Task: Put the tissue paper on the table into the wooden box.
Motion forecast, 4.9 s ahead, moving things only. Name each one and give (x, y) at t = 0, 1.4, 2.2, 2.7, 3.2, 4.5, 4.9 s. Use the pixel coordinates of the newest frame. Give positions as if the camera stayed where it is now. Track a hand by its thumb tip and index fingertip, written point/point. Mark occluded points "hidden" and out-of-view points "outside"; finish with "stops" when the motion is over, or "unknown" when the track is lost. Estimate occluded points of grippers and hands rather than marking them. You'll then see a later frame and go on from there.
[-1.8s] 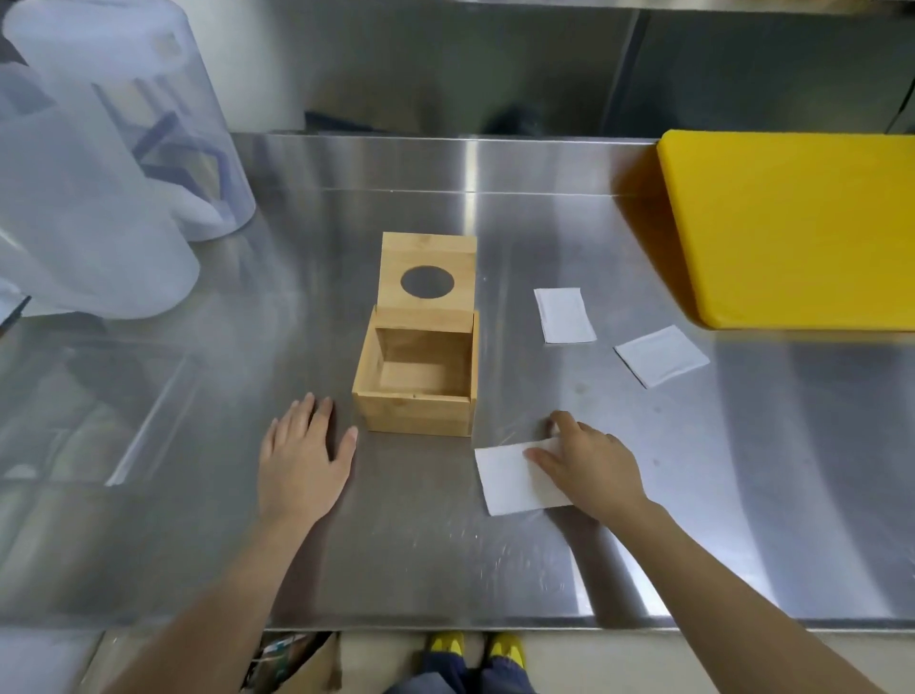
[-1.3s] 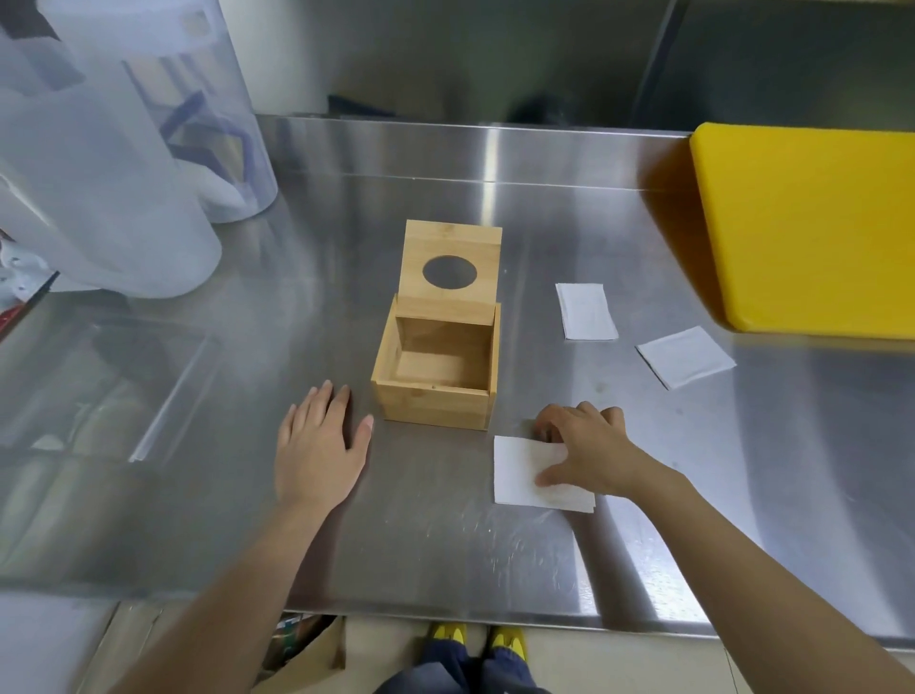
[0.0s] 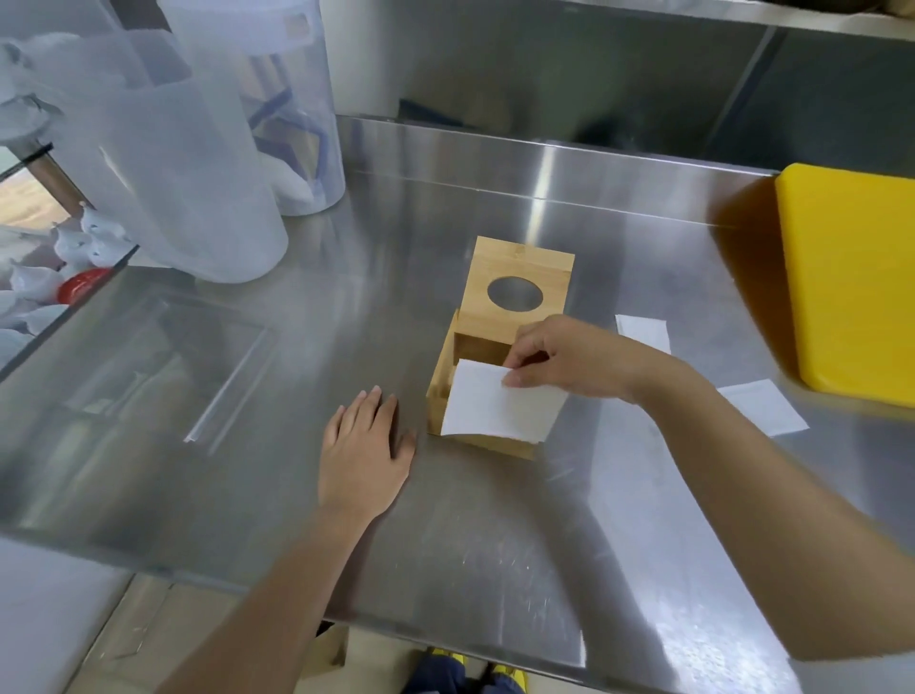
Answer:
white folded tissue: (645, 333) (641, 346) (640, 345) (618, 290) (481, 406) (484, 391) (484, 391)
white folded tissue: (765, 408) (765, 408) (765, 408) (765, 408) (765, 408) (760, 416) (725, 427)
right hand: (499, 377)/(504, 387) (649, 348)/(672, 349) (662, 345)/(660, 355) (640, 280)/(633, 293) (486, 379)/(489, 386) (726, 388)/(714, 366) (721, 412)/(729, 407)

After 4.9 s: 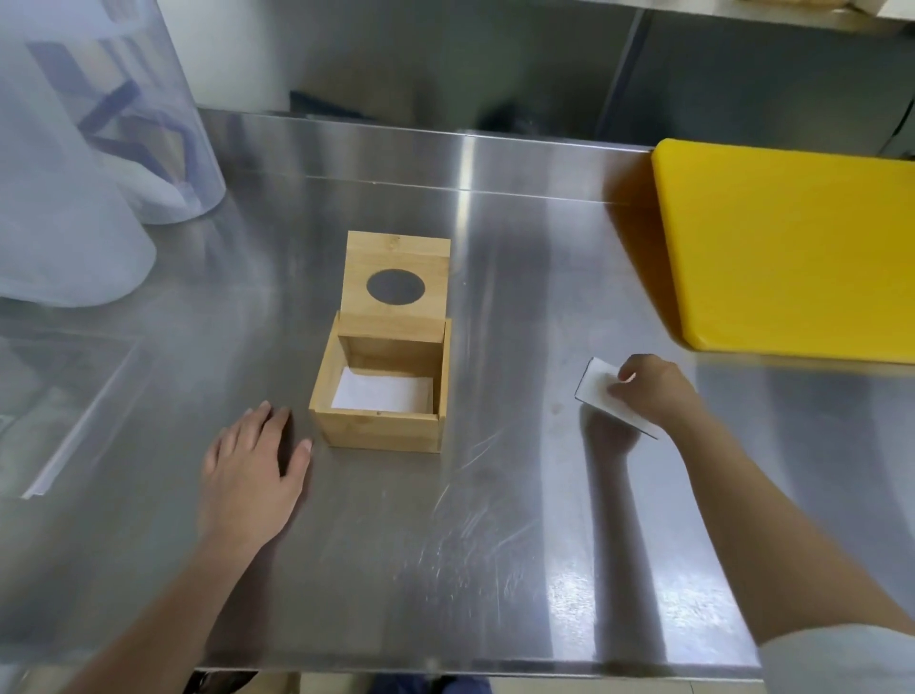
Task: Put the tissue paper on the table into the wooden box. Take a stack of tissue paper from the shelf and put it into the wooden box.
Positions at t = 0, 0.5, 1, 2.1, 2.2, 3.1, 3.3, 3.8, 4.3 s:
white folded tissue: (618, 396) (624, 403) (551, 396) (364, 392) (365, 392) (375, 354) stops
left hand: (300, 444)/(278, 415) (300, 443)/(279, 415) (301, 445)/(280, 418) (305, 439)/(284, 413) (305, 439)/(285, 412) (306, 174)/(288, 153) (357, 0)/outside outside outside
right hand: (616, 382)/(624, 376) (610, 399)/(631, 383) (560, 374)/(556, 376) (376, 365)/(380, 367) (380, 365)/(385, 366) (457, 198)/(454, 211) (495, 65)/(491, 78) outside outside

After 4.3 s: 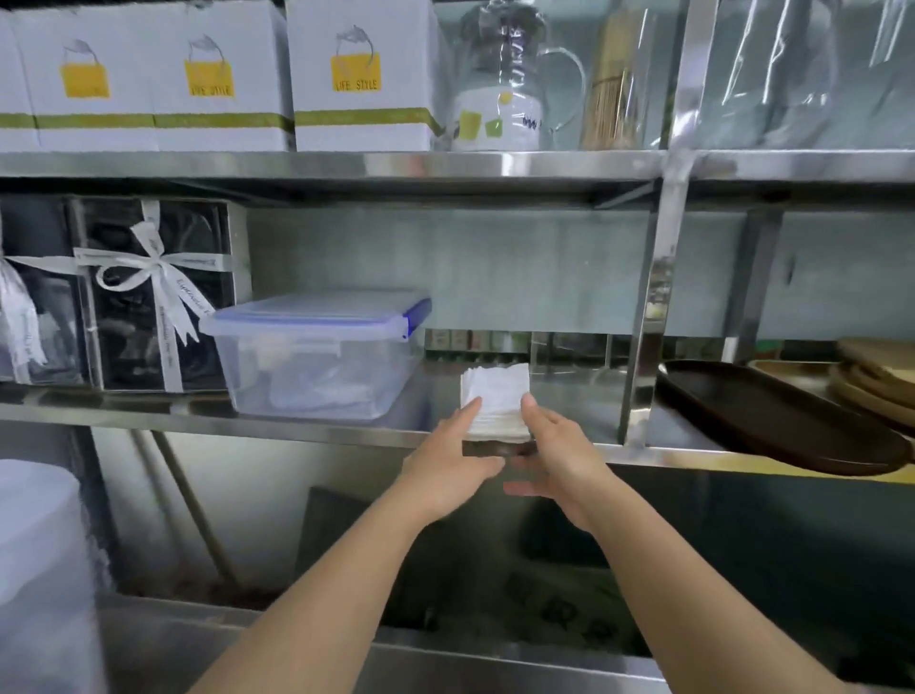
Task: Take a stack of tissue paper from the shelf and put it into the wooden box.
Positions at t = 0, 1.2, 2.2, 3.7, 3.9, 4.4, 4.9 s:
stack of white tissues: (495, 402) (487, 633) hidden hidden hidden hidden hidden
left hand: (504, 454)/(479, 391) (438, 482)/(441, 567) unknown
right hand: (519, 395)/(515, 407) (569, 627)/(533, 620) unknown

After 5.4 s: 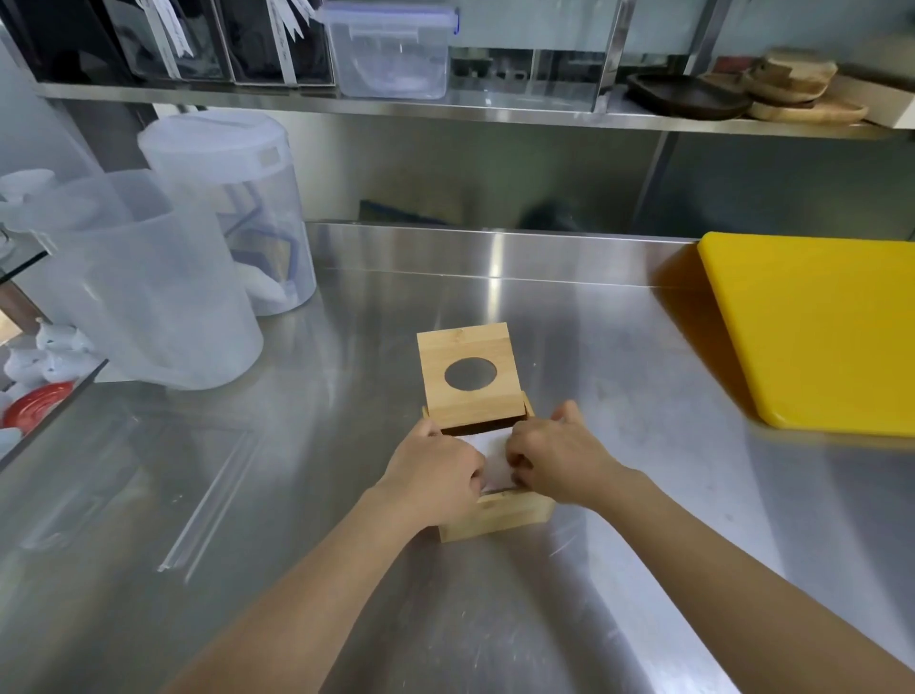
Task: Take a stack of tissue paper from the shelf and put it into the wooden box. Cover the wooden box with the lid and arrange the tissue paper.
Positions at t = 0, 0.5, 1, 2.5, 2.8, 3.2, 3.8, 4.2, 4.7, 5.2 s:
stack of white tissues: (492, 461) (482, 471) (478, 462) (478, 462) (478, 462) (478, 462) hidden hidden hidden (469, 460)
wooden lid with oval hole: (470, 375) (470, 375) (492, 376) (479, 458) (478, 460) (484, 461) (476, 467) stops
wooden box: (490, 494) (481, 487) (471, 525) stops
left hand: (481, 461)/(466, 486) (463, 459)/(463, 471) (441, 385)/(449, 372) (452, 474)/(444, 410) (451, 469)/(436, 417) (510, 492)/(464, 406) (512, 497)/(468, 405) (512, 496)/(470, 408) (512, 491)/(467, 409) (513, 492)/(472, 419)
right hand: (517, 453)/(521, 461) (502, 472)/(499, 472) (526, 406)/(530, 391) (505, 457)/(529, 406) (502, 457)/(522, 406) (508, 450)/(498, 428) (488, 471)/(467, 436) (472, 443)/(466, 433) (469, 442)/(465, 437) (492, 457)/(491, 459)

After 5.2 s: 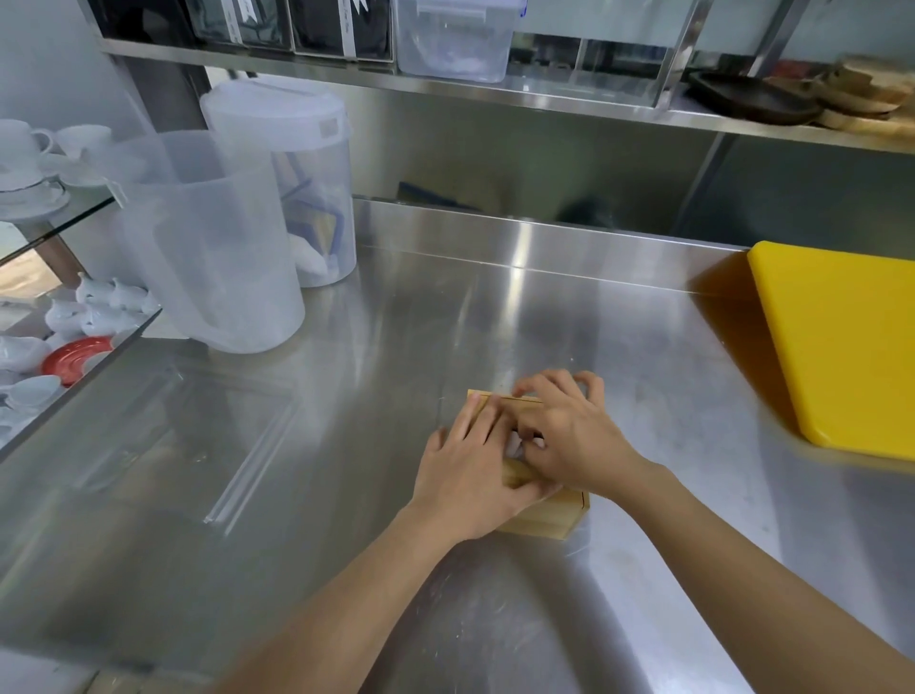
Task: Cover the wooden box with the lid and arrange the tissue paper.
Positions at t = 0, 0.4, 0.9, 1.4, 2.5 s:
left hand: (558, 481)/(517, 406) (520, 456)/(510, 443) (519, 437)/(515, 428) (506, 412)/(503, 422) (493, 404)/(492, 402)
right hand: (535, 445)/(535, 447) (518, 444)/(525, 443) (549, 427)/(546, 440) (541, 449)/(552, 447) (552, 417)/(560, 432)

